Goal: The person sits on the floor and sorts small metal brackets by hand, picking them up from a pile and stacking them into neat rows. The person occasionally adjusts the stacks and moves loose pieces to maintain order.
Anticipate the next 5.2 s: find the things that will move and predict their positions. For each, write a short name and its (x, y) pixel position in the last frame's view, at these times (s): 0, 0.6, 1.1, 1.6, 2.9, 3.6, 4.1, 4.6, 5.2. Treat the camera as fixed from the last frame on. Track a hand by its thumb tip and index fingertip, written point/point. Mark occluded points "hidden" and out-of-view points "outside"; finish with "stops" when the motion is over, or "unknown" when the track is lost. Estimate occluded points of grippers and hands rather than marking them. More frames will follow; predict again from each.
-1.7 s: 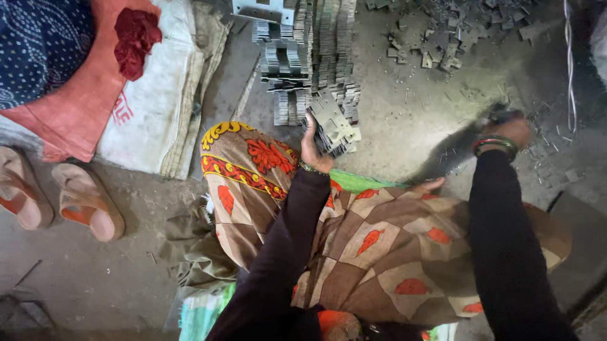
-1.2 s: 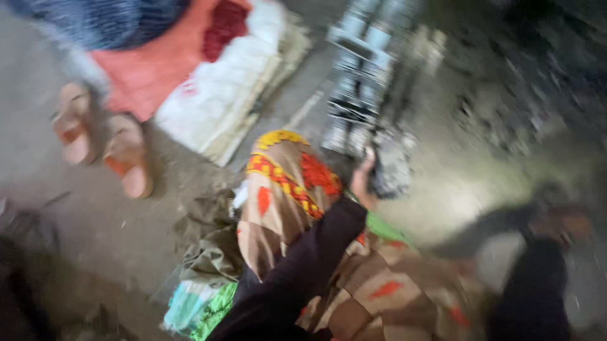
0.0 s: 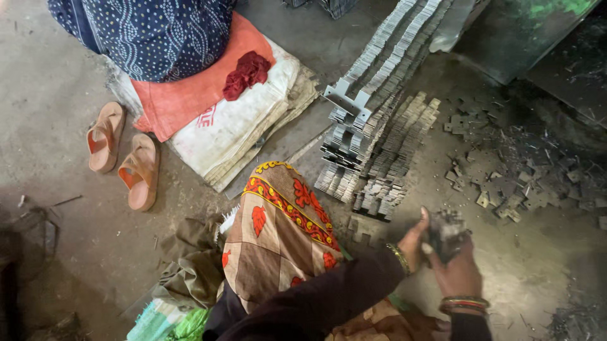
stack of notched metal plates: (446, 233) (436, 243) (445, 249) (445, 256) (429, 258) (386, 230) hidden hidden hidden
bunch of loose metal plates: hidden hidden hidden hidden hidden hidden (500, 158) (485, 114) (497, 225)
left hand: (422, 212)/(447, 226) (423, 263)/(427, 216) (422, 256)/(439, 224) (414, 260)/(442, 226) (368, 216)/(373, 212) (386, 206)/(388, 195) (419, 186)/(422, 175) (421, 189)/(421, 185) (430, 235)/(433, 230)
right hand: (429, 250)/(463, 231) (438, 263)/(451, 236) (434, 264)/(476, 251) (437, 271)/(466, 249) (424, 274)/(449, 257) (371, 255)/(386, 226) (452, 177)/(477, 156) (477, 111)/(497, 88) (474, 255)/(479, 223)

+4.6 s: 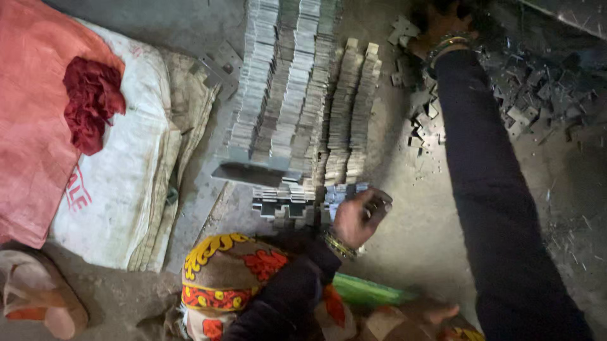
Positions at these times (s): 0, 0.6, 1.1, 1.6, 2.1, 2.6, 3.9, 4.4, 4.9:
stack of notched metal plates: hidden hidden hidden hidden (416, 282) (397, 269) (416, 278) (403, 277) (418, 281)
bunch of loose metal plates: (425, 57) (479, 215) (467, 287) stops
left hand: (388, 209)/(386, 202) (417, 266)/(418, 258) (417, 269)/(425, 270) (411, 261)/(426, 263) (423, 281)/(432, 278) (402, 249)/(411, 255) (413, 263)/(423, 261) (407, 256)/(423, 265) (410, 263)/(435, 267)
right hand: (412, 49)/(427, 8) (454, 225)/(450, 190) (490, 251)/(503, 239) (504, 281)/(509, 271) (497, 273)/(483, 250) (459, 286)/(459, 276) (518, 268)/(527, 263) (510, 254)/(540, 252) (494, 244)/(504, 230)

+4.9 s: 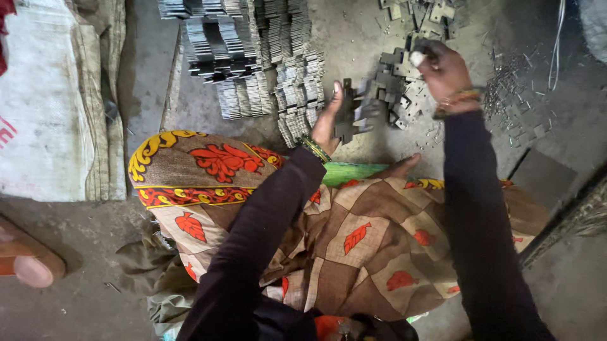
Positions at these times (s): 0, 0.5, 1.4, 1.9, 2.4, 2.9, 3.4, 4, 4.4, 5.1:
stack of notched metal plates: (349, 111) (330, 110) (332, 110) (329, 103) (335, 113) (342, 122) (336, 112) (335, 116) (353, 127) (335, 115)
bunch of loose metal plates: (398, 85) (398, 85) (398, 85) (374, 104) (386, 113) (386, 113) (386, 113) (386, 113) (386, 113) hidden
left hand: (336, 91)/(363, 95) (334, 96)/(333, 93) (337, 95)/(343, 95) (330, 94)/(337, 89) (344, 101)/(350, 92) (337, 96)/(358, 103) (346, 100)/(351, 100) (336, 96)/(350, 100) (352, 103)/(375, 112) (327, 92)/(351, 95)
right hand: (416, 62)/(424, 46) (387, 111)/(391, 104) (388, 67)/(402, 49) (389, 112)/(394, 89) (478, 85)/(492, 69) (408, 111)/(412, 92) (404, 124)/(413, 114) (417, 64)/(429, 57) (417, 123)/(430, 107) (400, 113)/(403, 105)

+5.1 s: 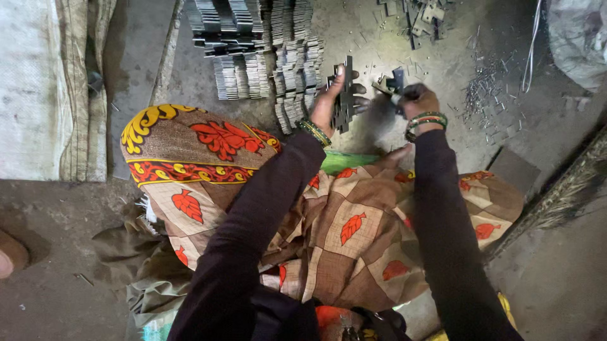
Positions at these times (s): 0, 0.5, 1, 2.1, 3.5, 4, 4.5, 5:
stack of notched metal plates: (343, 95) (344, 95) (341, 95) (349, 78) (342, 76) (337, 77) stops
bunch of loose metal plates: (422, 17) (422, 17) (422, 17) (424, 8) (406, 21) stops
left hand: (338, 70)/(359, 76) (338, 69)/(358, 78) (338, 70)/(352, 75) (349, 64)/(364, 66) (348, 58)/(360, 64) (343, 68)/(328, 65) (346, 67)/(345, 65) (347, 67)/(347, 66)
right hand: (401, 101)/(404, 94) (393, 108)/(416, 90) (434, 92)/(442, 86) (413, 61)/(416, 19) (406, 73)/(411, 50) (406, 58)/(414, 68) (440, 36)/(434, 21) (433, 37)/(448, 9)

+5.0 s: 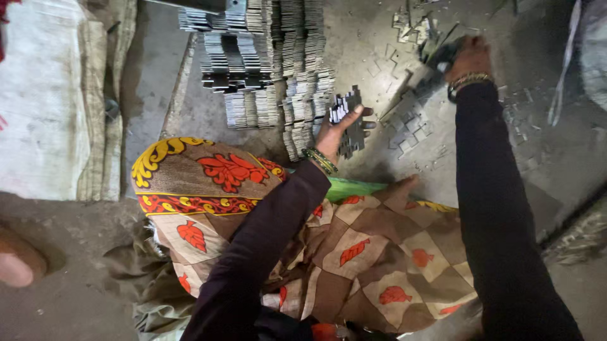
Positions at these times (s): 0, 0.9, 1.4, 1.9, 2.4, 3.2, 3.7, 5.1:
stack of notched metal plates: (348, 121) (349, 128) (350, 128) (350, 127) (345, 123) (346, 118) (347, 105) (361, 120)
left hand: (358, 111)/(358, 106) (352, 115)/(340, 107) (355, 110)/(353, 107) (354, 115)/(358, 107) (351, 112)/(350, 103) (345, 105)/(356, 104) (345, 97)/(342, 88) (365, 109)/(370, 111)
right hand: (447, 70)/(463, 43) (405, 125)/(417, 108) (409, 121)/(415, 104) (442, 126)/(444, 114) (430, 135)/(442, 125) (450, 88)/(458, 76) (372, 101)/(387, 91) (452, 97)/(458, 85)

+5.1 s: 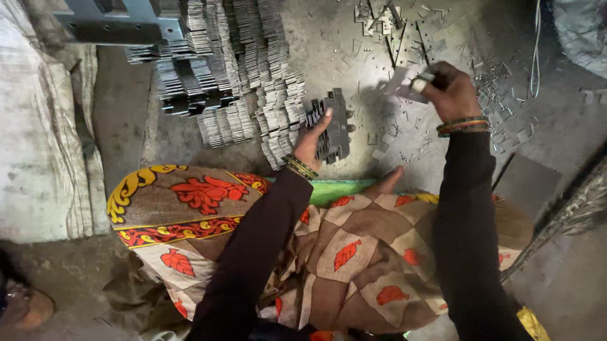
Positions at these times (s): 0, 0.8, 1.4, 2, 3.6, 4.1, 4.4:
stack of notched metal plates: (329, 126) (334, 129) (334, 123) (332, 124) (316, 115) (320, 116) (327, 120)
left hand: (329, 115)/(338, 115) (309, 112)/(344, 106) (334, 122)/(327, 109) (330, 120)/(312, 115) (314, 110)/(315, 100) (320, 109)/(317, 104) (324, 116)/(328, 109)
right hand: (418, 90)/(423, 77) (423, 99)/(436, 80) (388, 115)/(403, 107) (387, 128)/(394, 119) (343, 112)/(350, 101) (347, 119)/(353, 82) (402, 79)/(418, 53)

